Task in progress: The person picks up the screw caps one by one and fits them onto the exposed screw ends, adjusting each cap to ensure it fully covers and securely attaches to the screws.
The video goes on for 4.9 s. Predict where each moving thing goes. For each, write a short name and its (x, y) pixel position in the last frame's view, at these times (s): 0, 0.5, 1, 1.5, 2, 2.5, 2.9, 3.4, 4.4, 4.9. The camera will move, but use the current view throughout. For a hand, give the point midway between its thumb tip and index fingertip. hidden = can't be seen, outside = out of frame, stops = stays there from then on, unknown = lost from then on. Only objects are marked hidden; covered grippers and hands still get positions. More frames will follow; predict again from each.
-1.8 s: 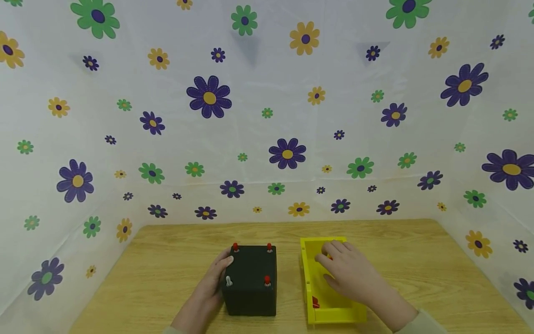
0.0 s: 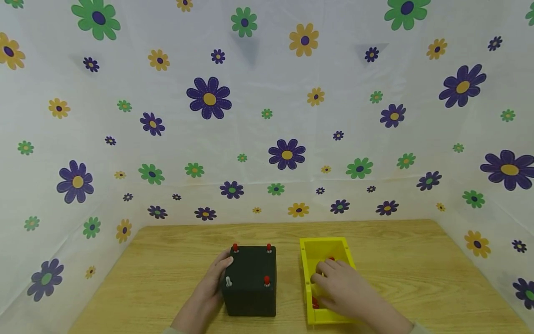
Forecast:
small red screw cap: (315, 301) (315, 301) hidden hidden hidden hidden hidden hidden (321, 288) (322, 285)
right hand: (302, 282) (302, 286) (301, 290) (300, 294) (299, 292) (304, 287) (303, 288) (302, 286) (307, 282) (307, 278)

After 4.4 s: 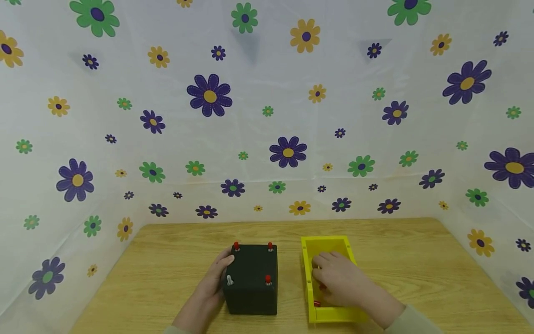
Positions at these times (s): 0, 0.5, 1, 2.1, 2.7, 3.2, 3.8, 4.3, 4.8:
small red screw cap: (322, 287) (323, 284) (322, 280) (320, 274) (312, 270) (308, 269) (301, 264) (296, 262) (292, 261)
right hand: (308, 281) (308, 276) (308, 273) (304, 265) (298, 261) (294, 260) (289, 258) (285, 255) (282, 254)

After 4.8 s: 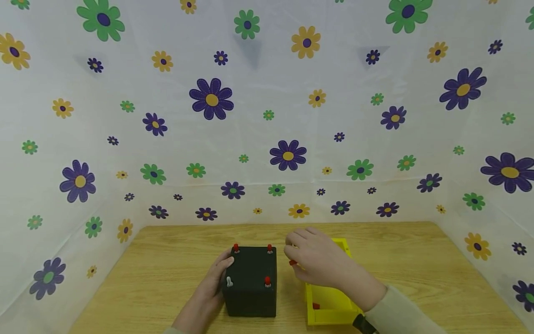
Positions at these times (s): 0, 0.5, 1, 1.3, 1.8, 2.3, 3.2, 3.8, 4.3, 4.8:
small red screw cap: (292, 263) (288, 263) (283, 263) (280, 263) (275, 263) (270, 264) (256, 269) (249, 273) (247, 275) (243, 276)
right hand: (282, 255) (278, 256) (273, 257) (270, 255) (265, 254) (261, 255) (248, 261) (242, 265) (239, 265) (233, 264)

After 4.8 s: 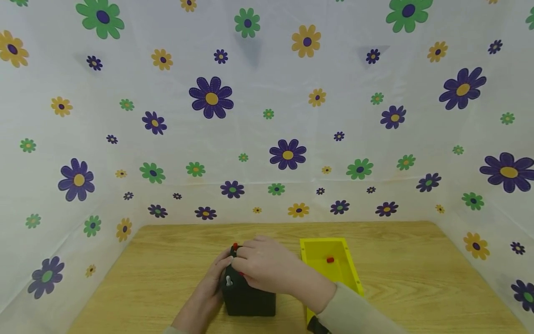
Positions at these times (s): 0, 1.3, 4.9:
small red screw cap: (243, 276) hidden (226, 281)
right hand: (233, 263) (222, 267) (219, 270)

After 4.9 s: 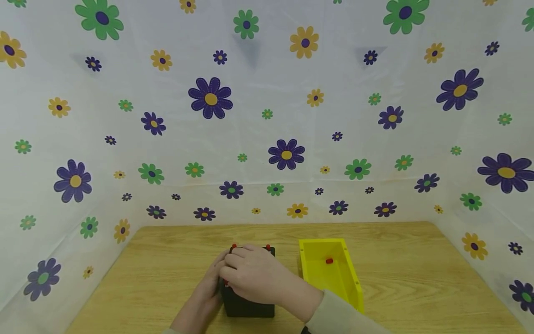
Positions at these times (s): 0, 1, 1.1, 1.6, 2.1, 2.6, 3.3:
left hand: (230, 247) (231, 244) (231, 244) (231, 245) (230, 246) (229, 246) (216, 256)
right hand: (219, 270) (224, 269) (225, 269) (233, 269) (242, 268) (255, 268) (281, 272)

